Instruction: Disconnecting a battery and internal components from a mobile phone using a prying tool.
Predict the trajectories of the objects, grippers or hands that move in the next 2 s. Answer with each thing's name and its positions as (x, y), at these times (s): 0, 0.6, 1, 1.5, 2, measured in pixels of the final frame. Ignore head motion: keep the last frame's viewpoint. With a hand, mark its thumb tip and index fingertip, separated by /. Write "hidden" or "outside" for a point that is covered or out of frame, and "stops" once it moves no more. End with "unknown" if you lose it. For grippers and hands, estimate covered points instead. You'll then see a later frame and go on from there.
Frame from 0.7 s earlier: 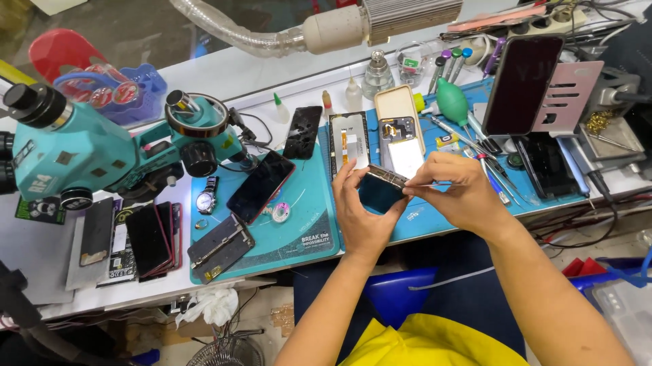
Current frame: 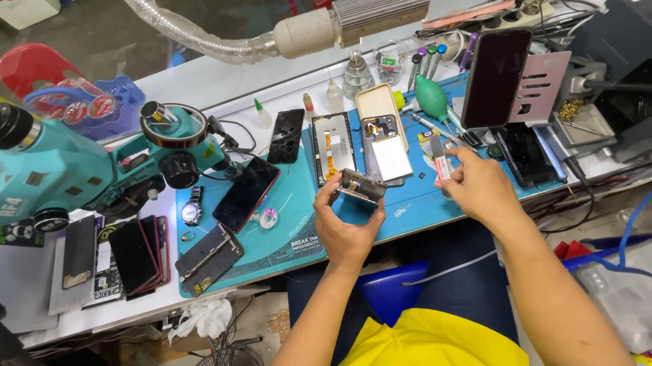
phone frame with screen and orange ribbon cable: (360, 194) (364, 195) (349, 201) (397, 197) (385, 187)
thin clear plastic prying card with red stripe: (442, 169) (455, 190) stops
left hand: (381, 201)/(335, 184) (383, 201)/(345, 175) (373, 203)/(331, 182) (408, 220)/(342, 202) (368, 205)/(319, 173)
right hand: (440, 185)/(448, 157) (408, 272)/(378, 265) (360, 345)/(328, 328) (405, 223)/(400, 160) (397, 227)/(400, 177)

